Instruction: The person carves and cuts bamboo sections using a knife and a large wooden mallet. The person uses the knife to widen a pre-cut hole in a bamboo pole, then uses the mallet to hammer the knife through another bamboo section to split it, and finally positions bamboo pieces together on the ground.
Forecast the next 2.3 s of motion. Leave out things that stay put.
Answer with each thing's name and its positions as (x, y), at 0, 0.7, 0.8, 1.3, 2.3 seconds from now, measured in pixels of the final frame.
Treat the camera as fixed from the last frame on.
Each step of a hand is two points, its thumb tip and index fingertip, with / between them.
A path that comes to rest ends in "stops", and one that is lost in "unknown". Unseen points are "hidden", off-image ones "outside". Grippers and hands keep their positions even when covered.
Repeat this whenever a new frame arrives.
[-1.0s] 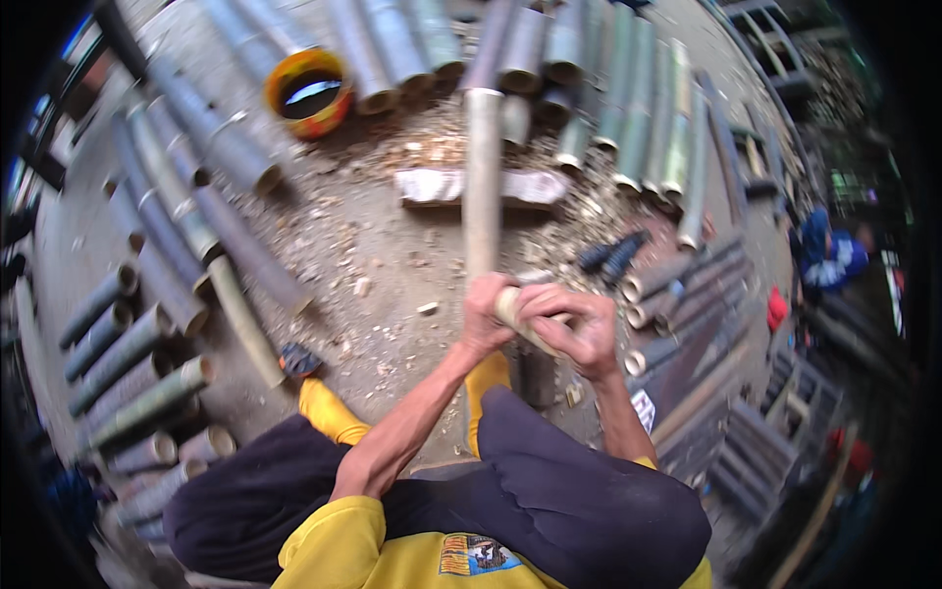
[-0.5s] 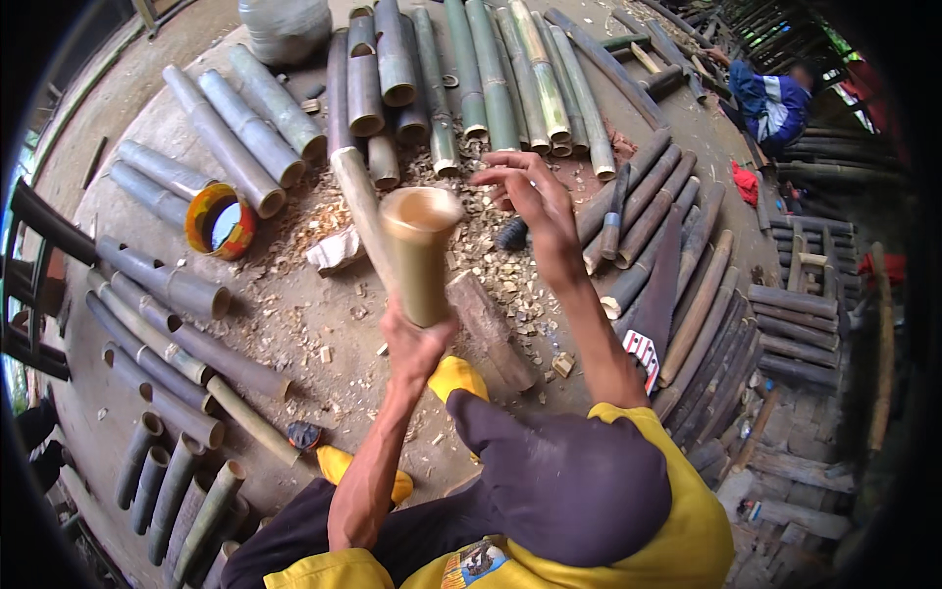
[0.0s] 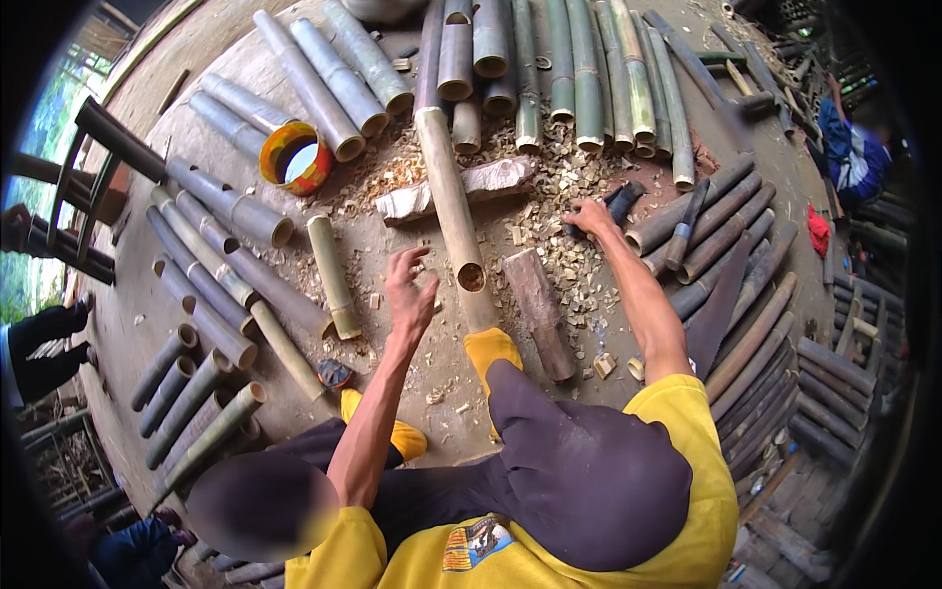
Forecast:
carving knife with dark handle: (580, 225) (442, 218) (456, 230) (484, 239) (449, 259)
large wooden mallet: (539, 314) (539, 314) (539, 300) (552, 308) (588, 231)
left hand: (429, 275)/(421, 250) (474, 229)/(461, 211) (482, 238)/(470, 220) (503, 251)/(494, 234) (475, 267)/(464, 246)
right hand: (560, 216)/(571, 208) (545, 344)/(575, 300) (535, 359)/(566, 312) (547, 336)/(565, 308) (566, 308)/(610, 231)

